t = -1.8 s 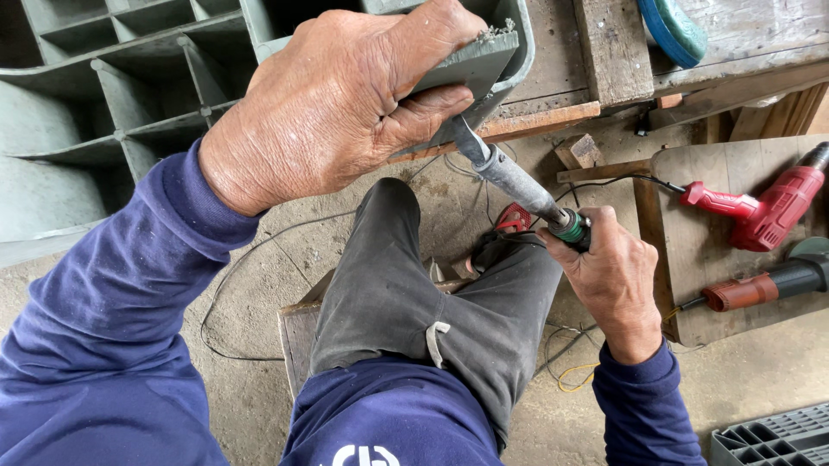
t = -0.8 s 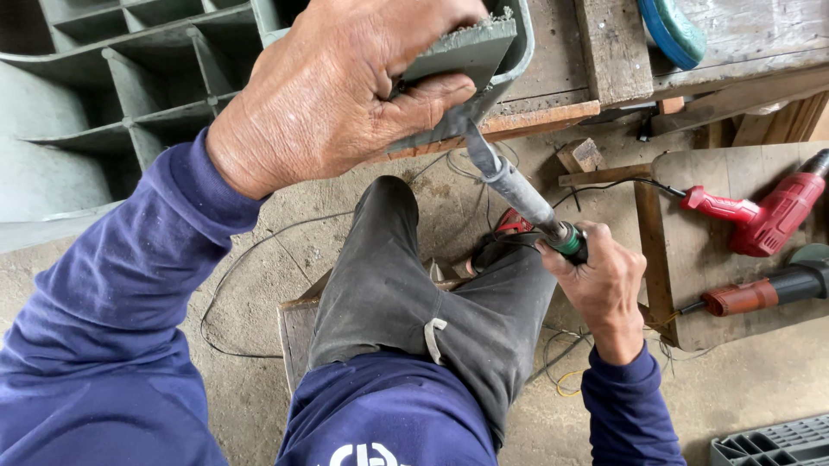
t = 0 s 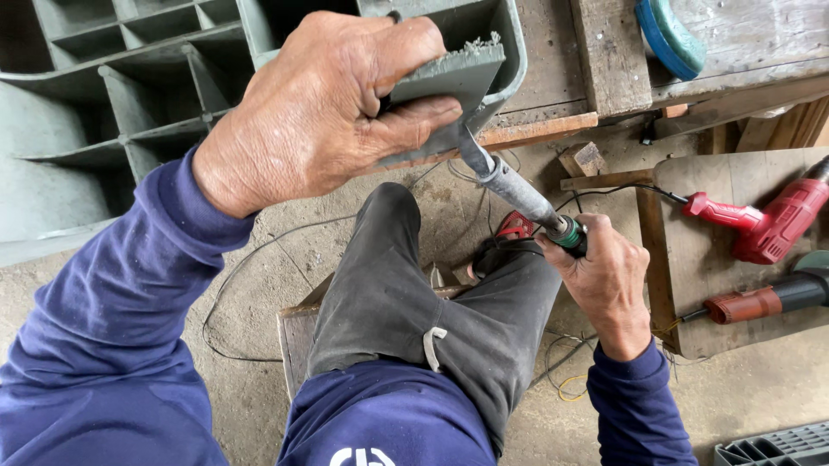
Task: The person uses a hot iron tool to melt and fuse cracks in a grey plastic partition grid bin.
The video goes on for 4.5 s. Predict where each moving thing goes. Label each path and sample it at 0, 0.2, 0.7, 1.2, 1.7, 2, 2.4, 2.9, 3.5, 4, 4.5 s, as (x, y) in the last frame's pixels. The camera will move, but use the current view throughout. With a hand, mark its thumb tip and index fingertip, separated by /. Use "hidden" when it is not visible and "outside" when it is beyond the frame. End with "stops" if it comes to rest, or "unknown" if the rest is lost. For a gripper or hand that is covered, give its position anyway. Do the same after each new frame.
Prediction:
soldering iron with green handle: (528, 201) (534, 206) (540, 205) (544, 205) (562, 205) (561, 200) (466, 245) (444, 227) (432, 222) (430, 216) (433, 227)
left hand: (457, 116)/(423, 81) (451, 124)/(410, 88) (444, 121)/(400, 88) (441, 122)/(409, 79) (441, 132)/(404, 85) (440, 124)/(402, 83) (440, 106)/(445, 47) (450, 106)/(448, 63) (452, 112)/(449, 66) (444, 101)/(442, 60) (429, 99)/(431, 52)
right hand: (538, 240)/(580, 221) (544, 242)/(585, 218) (552, 241)/(595, 220) (553, 243)/(599, 222) (585, 241)/(634, 218) (589, 243)/(634, 220) (469, 285)/(485, 270) (437, 275)/(449, 260) (419, 272)/(436, 260) (419, 266)/(431, 263) (422, 272)/(433, 270)

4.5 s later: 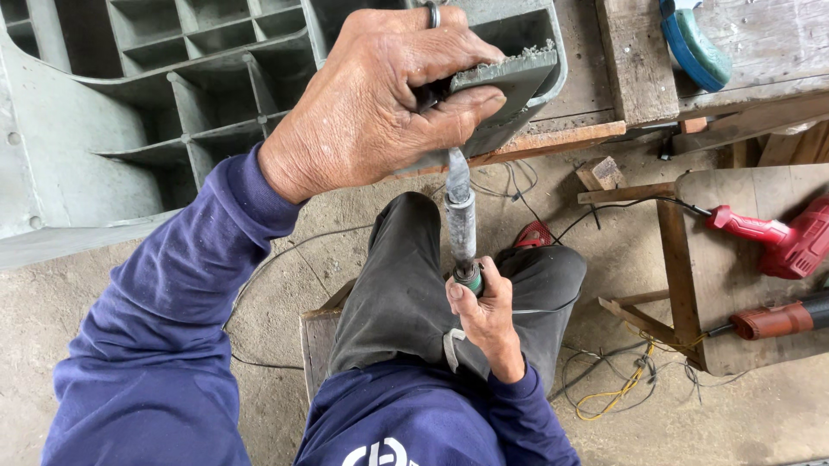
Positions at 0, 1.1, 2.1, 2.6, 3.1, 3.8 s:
soldering iron with green handle: (462, 237) (458, 235) (457, 231) (484, 254) (503, 258) (526, 252)
small grey cleaning wad: hidden hidden hidden outside (476, 40) (467, 133)
left hand: (487, 110)/(492, 66) (495, 121)/(501, 88) (500, 122)/(502, 91) outside unknown
right hand: (451, 282)/(461, 280) (443, 279)/(454, 278) (442, 278)/(451, 275) (459, 300)/(460, 290) (475, 303)/(473, 294) (492, 299)/(488, 290)

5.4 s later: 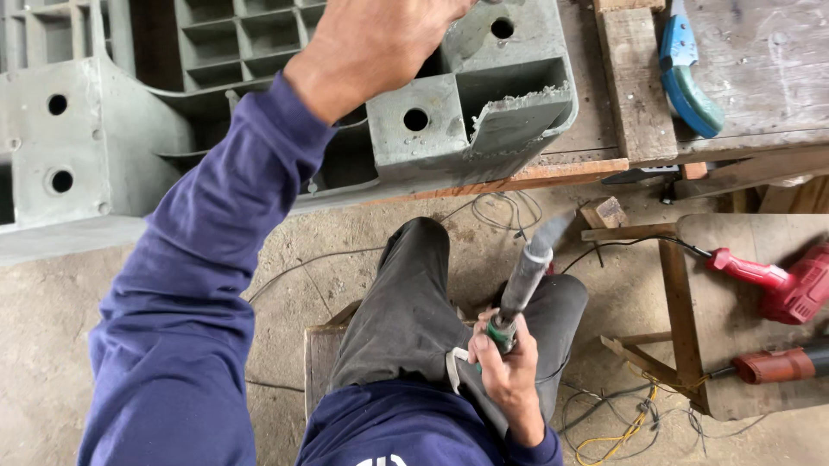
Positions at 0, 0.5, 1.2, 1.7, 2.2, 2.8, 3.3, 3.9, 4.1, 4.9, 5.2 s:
soldering iron with green handle: (521, 287) (489, 264) (466, 238) (469, 239) (467, 238) (466, 237) (461, 241) (462, 242) (469, 242) (464, 241) (459, 239)
left hand: (455, 8)/outside (434, 84)/(427, 67) (475, 117)/(506, 76) (492, 124)/(512, 84) (485, 129)/(509, 81) (483, 125)/(509, 81) (477, 129)/(504, 82) (482, 126)/(503, 81) (482, 125)/(503, 80) (480, 131)/(500, 81) (470, 129)/(496, 82)
right hand: (479, 333)/(482, 318) (461, 327)/(492, 297) (449, 289)/(475, 262) (450, 297)/(474, 261) (452, 297)/(484, 262) (445, 298)/(478, 259) stops

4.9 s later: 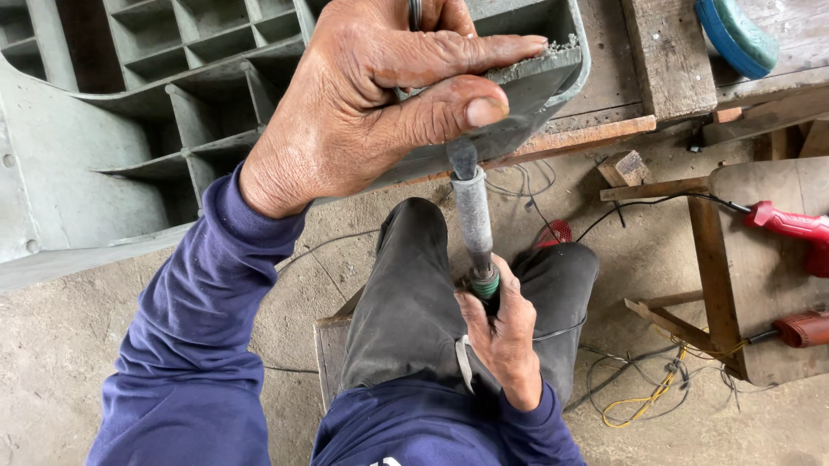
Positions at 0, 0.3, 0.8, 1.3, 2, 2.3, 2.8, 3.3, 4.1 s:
soldering iron with green handle: (475, 229) (470, 228) (480, 223) (490, 223) (528, 210) (540, 210) (541, 211) (503, 221) (498, 227)
left hand: (484, 126)/(507, 55) (470, 124)/(502, 56) (475, 124)/(502, 56) (468, 127)/(500, 59) (442, 133)/(481, 62) (448, 132)/(479, 63) (456, 129)/(483, 55) (455, 129)/(482, 60) (464, 134)/(488, 66)
right hand: (462, 289)/(484, 254) (460, 288)/(488, 252) (465, 278)/(495, 245) (472, 283)/(493, 255) (534, 266)/(564, 223) (560, 261)/(596, 218) (554, 262)/(592, 224) (491, 275)/(527, 239) (479, 283)/(504, 251)

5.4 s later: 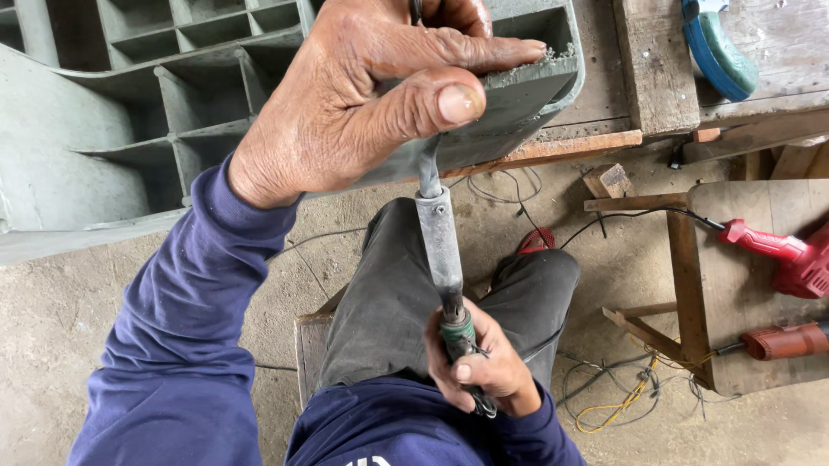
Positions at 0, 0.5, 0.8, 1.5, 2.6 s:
soldering iron with green handle: (444, 261) (432, 263) (429, 256) (549, 269) (554, 231)
left hand: (436, 127)/(502, 63) (449, 139)/(510, 65) (459, 141)/(516, 72) (485, 150)/(518, 51) (489, 148)/(504, 88)
right hand: (462, 371)/(431, 328) (454, 340)/(413, 352) (450, 335)/(406, 347) (552, 349)/(483, 318) (614, 295)/(550, 297)

